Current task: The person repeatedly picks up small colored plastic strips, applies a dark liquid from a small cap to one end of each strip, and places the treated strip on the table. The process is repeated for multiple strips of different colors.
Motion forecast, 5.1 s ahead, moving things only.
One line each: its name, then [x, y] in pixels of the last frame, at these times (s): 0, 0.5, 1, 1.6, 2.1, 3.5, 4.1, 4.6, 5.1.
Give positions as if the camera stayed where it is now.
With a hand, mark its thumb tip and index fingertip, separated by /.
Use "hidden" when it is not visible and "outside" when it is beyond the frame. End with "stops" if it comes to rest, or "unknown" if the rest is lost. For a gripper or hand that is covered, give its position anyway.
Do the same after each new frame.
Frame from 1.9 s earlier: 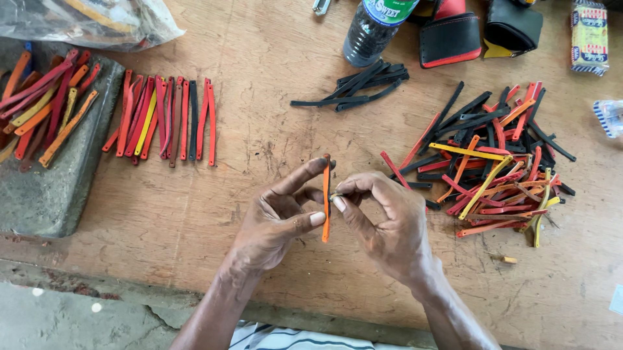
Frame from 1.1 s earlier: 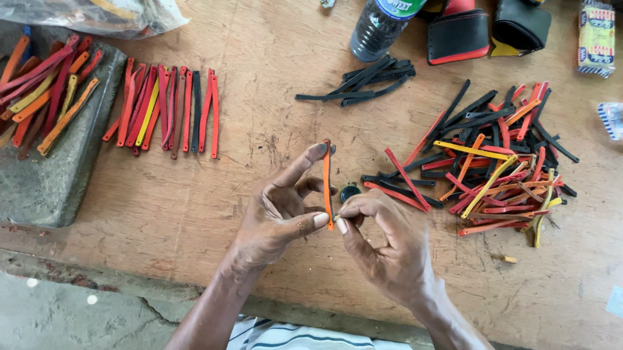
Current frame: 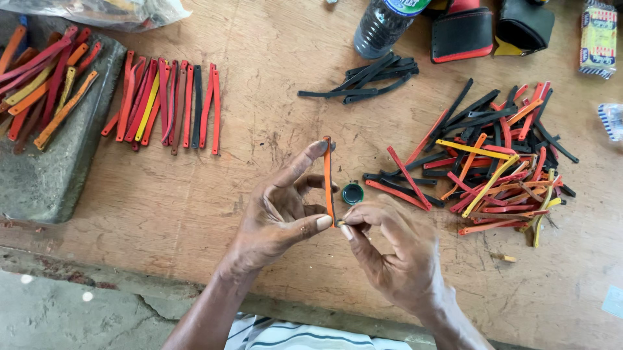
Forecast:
orange strip: [328, 181] [329, 179] [326, 181] [301, 172] [287, 172] [316, 212] [334, 205] [322, 208] [312, 199]
small dye applicator: [340, 223] [346, 216] [342, 228] [357, 203] [356, 193] [346, 204] [348, 197] [359, 186] [362, 187]
left hand: [331, 220]/[324, 143] [333, 223]/[321, 146] [330, 222]/[319, 143] [317, 203]/[284, 142] [290, 199]/[296, 156] [337, 215]/[331, 210] [335, 210]/[332, 207] [327, 199]/[319, 187] [314, 192]/[310, 174]
right hand: [345, 227]/[351, 216] [353, 226]/[363, 216] [347, 232]/[355, 220] [358, 210]/[362, 203] [358, 199]/[358, 185] [350, 211]/[354, 199] [351, 208]/[357, 195] [365, 198]/[371, 185] [369, 198]/[373, 184]

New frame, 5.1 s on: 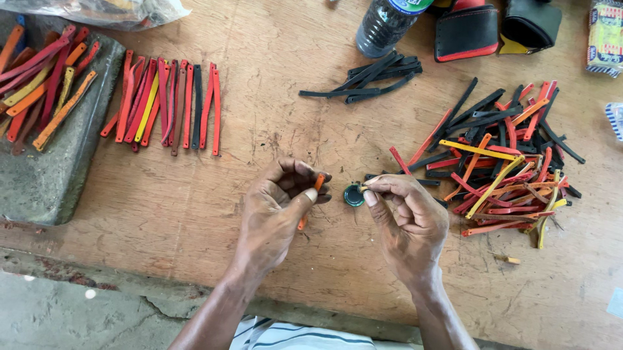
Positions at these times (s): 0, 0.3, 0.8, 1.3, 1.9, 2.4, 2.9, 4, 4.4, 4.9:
orange strip: [311, 199] [321, 202] [333, 213] [336, 213] [335, 213] [336, 215] [336, 213] [326, 214] [337, 219] [335, 215]
small dye applicator: [362, 188] [354, 186] [353, 174] [354, 174] [352, 179] [356, 175] [354, 178] [362, 192] [357, 188] [348, 196]
left hand: [314, 193]/[310, 174] [321, 199]/[322, 180] [325, 204]/[330, 177] [328, 204]/[330, 182] [328, 204]/[331, 180] [331, 205]/[334, 180] [330, 205]/[333, 180] [319, 212]/[320, 187] [328, 218]/[333, 185] [328, 215]/[331, 180]
right hand: [369, 199]/[373, 185] [360, 198]/[368, 184] [361, 183]/[372, 169] [362, 182]/[373, 174] [358, 186]/[367, 176] [362, 183]/[372, 172] [361, 188]/[371, 177] [365, 198]/[367, 185] [363, 198]/[372, 184] [351, 205]/[358, 192]

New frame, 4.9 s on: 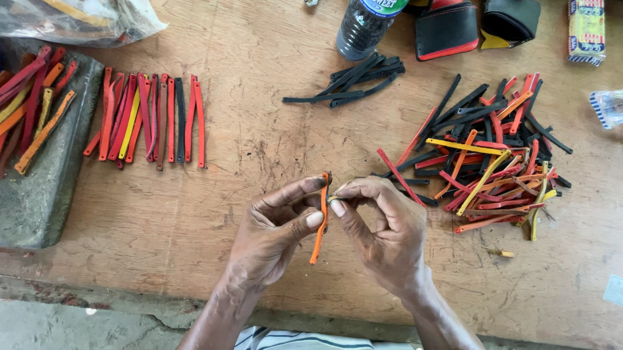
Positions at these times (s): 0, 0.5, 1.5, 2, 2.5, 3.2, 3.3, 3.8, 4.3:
orange strip: [322, 219] [324, 218] [320, 207] [322, 208] [317, 199] [318, 193] [316, 191] [318, 192] [308, 186]
small dye applicator: [333, 198] [337, 193] [326, 222] [331, 224] [324, 235] [328, 224] [328, 236] [333, 225] [332, 229]
left hand: [316, 219]/[318, 184] [316, 224]/[322, 183] [312, 222]/[313, 172] [317, 230]/[314, 175] [316, 231]/[310, 166] [317, 233]/[311, 157] [320, 231]/[309, 153] [321, 233]/[314, 158] [311, 224]/[296, 152]
right hand: [337, 208]/[343, 195] [344, 201]/[350, 189] [331, 230]/[338, 219] [333, 231]/[341, 217] [329, 244]/[336, 228] [333, 233]/[340, 222] [334, 243]/[342, 230] [339, 235]/[347, 223] [336, 234]/[347, 229]

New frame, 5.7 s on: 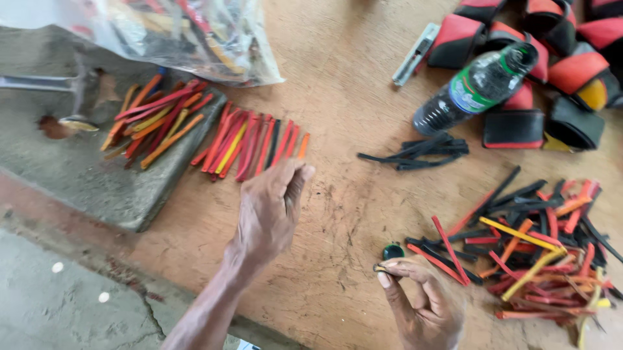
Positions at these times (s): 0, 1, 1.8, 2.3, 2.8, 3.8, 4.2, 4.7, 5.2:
red strip: [450, 250] [477, 234] [421, 263] [398, 273] [393, 274] [368, 239] [359, 266] [374, 275] [376, 277]
small dye applicator: [379, 268] [430, 281] [434, 254] [434, 255] [433, 257] [399, 248] [399, 242] [393, 235] [396, 233]
left hand: [311, 170]/[306, 171] [449, 229]/[455, 231] [412, 265]/[411, 256] [411, 261]/[411, 252] [406, 259]/[406, 252] [355, 245]/[358, 230] [349, 249]/[351, 231] [362, 255]/[364, 237] [366, 254]/[368, 238]
right hand: [383, 276]/[393, 270] [430, 292]/[442, 289] [437, 261]/[447, 250] [434, 262]/[444, 253] [432, 264]/[446, 254] [404, 256]/[405, 242] [399, 246]/[404, 235] [397, 245]/[406, 235] [402, 239]/[413, 233]

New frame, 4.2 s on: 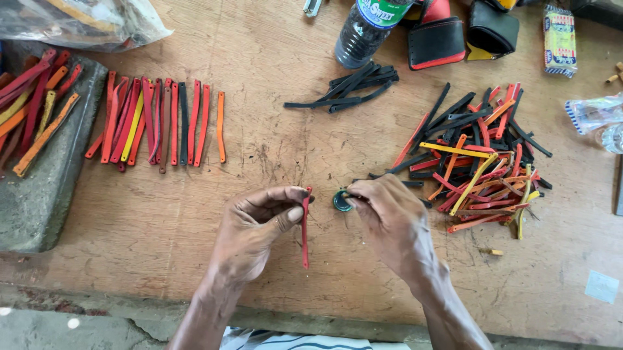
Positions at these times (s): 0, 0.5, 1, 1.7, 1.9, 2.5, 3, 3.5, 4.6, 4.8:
red strip: [305, 227] [319, 234] [321, 236] [322, 234] [320, 236] [317, 232] [318, 233] [317, 228] [321, 222] [322, 222]
small dye applicator: [348, 195] [337, 189] [341, 187] [343, 190] [338, 186] [338, 215] [332, 221] [339, 221] [336, 213] [329, 222]
left hand: [299, 212]/[298, 193] [312, 216]/[312, 197] [315, 214]/[316, 197] [318, 213]/[317, 197] [317, 215]/[317, 197] [314, 211]/[303, 200] [312, 211]/[301, 200] [307, 210]/[308, 194] [314, 229]/[313, 184] [315, 227]/[315, 184]
right hand: [348, 199]/[351, 187] [342, 198]/[350, 187] [348, 191]/[358, 183] [344, 194]/[353, 186] [344, 192]/[356, 182] [339, 221]/[348, 214] [334, 225]/[341, 218] [340, 227]/[348, 220] [339, 220]/[347, 212] [331, 230]/[340, 221]

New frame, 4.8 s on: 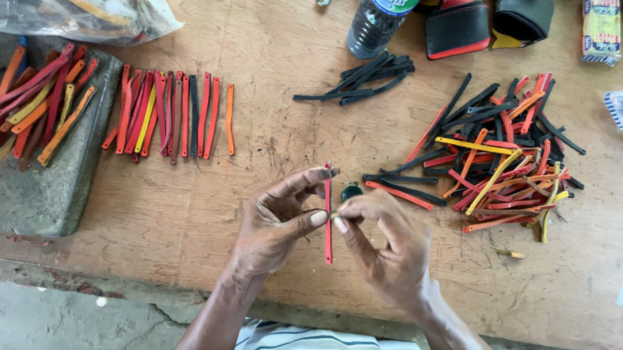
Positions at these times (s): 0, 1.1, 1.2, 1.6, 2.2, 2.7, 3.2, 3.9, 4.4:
red strip: [328, 214] [327, 205] [325, 202] [332, 207] [330, 200] [324, 201] [321, 203] [323, 206] [321, 200]
small dye applicator: [334, 215] [334, 221] [332, 228] [340, 214] [338, 234] [349, 229] [360, 193] [338, 203] [330, 215]
left hand: [320, 219]/[321, 175] [323, 224]/[320, 167] [325, 222]/[319, 162] [327, 233]/[326, 166] [329, 233]/[324, 158] [321, 231]/[317, 161] [317, 234]/[314, 169] [319, 239]/[316, 170] [320, 230]/[314, 163]
right hand: [335, 223]/[345, 214] [339, 230]/[349, 218] [338, 235]/[347, 225] [345, 223]/[355, 210] [342, 241]/[352, 232] [351, 234]/[357, 226] [362, 198]/[364, 184] [345, 212]/[353, 198] [335, 225]/[341, 210]

